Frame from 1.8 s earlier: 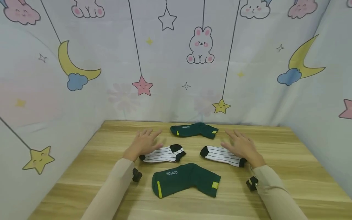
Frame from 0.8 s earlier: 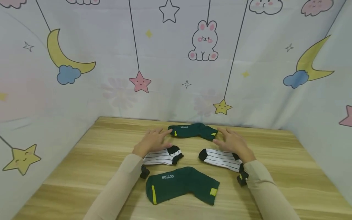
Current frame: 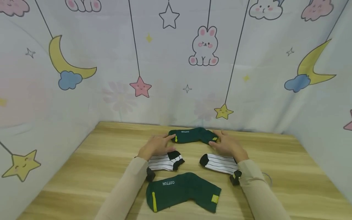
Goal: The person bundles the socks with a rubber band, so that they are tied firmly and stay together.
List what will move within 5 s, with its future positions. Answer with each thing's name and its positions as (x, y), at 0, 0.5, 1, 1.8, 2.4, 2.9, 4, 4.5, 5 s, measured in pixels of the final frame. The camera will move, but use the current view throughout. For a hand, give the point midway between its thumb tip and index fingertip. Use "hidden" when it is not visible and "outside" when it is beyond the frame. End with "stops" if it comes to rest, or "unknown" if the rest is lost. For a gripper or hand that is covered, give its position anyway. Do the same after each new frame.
dark green sock with yellow marks: (193, 134) (193, 135) (192, 137) (193, 143) (194, 147) (195, 147) (197, 145) (196, 142) (196, 141)
left hand: (173, 141) (170, 144) (170, 145) (169, 142) (168, 137) (167, 136) (166, 135) (167, 129) (166, 129)
right hand: (208, 136) (202, 139) (205, 140) (212, 142) (211, 141) (213, 142) (218, 141) (217, 137) (217, 141)

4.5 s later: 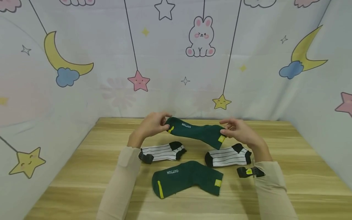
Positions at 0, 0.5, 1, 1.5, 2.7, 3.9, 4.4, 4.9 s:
dark green sock with yellow marks: (196, 133) (196, 132) (194, 129) (195, 132) (196, 139) (196, 154) (195, 159) (195, 163)
left hand: (167, 121) (166, 122) (163, 122) (166, 116) (163, 133) (159, 145) (158, 151) (159, 156)
right hand: (216, 127) (216, 130) (216, 130) (218, 130) (219, 132) (223, 149) (223, 152) (222, 155)

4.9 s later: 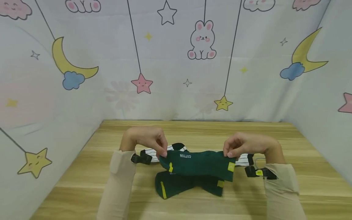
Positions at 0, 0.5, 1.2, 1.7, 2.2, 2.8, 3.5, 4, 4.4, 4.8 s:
dark green sock with yellow marks: (197, 163) (195, 165) (192, 171) (192, 174) (192, 174) (192, 168) (191, 165) stops
dark green sock with yellow marks: (189, 183) (189, 183) (189, 183) (189, 183) (182, 191) (186, 182) (184, 178) stops
left hand: (162, 156) (159, 161) (156, 166) (156, 169) (155, 172) (156, 167) (154, 161) (155, 159) (152, 153) (146, 149)
right hand: (223, 155) (222, 158) (218, 164) (217, 167) (215, 169) (214, 164) (212, 159) (205, 154) (198, 149) (194, 149)

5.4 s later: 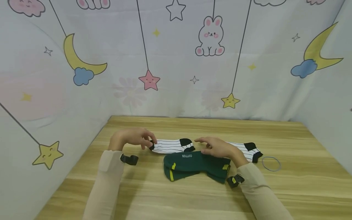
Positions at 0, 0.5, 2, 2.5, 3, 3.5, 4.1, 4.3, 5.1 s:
white striped sock with black heel and toe: (172, 146) (172, 146) (174, 145) (176, 145) (177, 144) (178, 143) (181, 142) (184, 142) (189, 145)
left hand: (151, 144) (149, 143) (154, 148) (154, 147) (156, 143) (155, 144) (157, 143) (159, 144) (163, 150)
right hand: (194, 145) (192, 147) (190, 148) (192, 146) (194, 143) (195, 142) (199, 143) (202, 142) (209, 138)

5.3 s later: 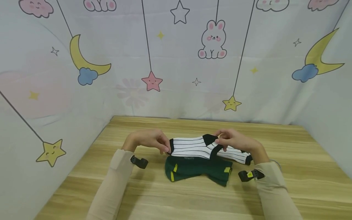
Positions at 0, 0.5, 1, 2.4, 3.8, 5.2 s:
white striped sock with black heel and toe: (192, 147) (196, 150) (199, 154) (201, 163) (203, 166) (204, 165)
left hand: (166, 151) (169, 154) (170, 157) (173, 165) (176, 165) (184, 158)
right hand: (211, 139) (215, 141) (217, 147) (220, 157) (223, 162) (224, 159)

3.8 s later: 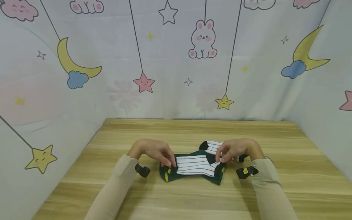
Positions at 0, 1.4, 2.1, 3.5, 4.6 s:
left hand: (170, 165) (177, 158) (188, 155) (197, 155) (196, 154)
right hand: (216, 161) (217, 158) (220, 155) (231, 149) (238, 151)

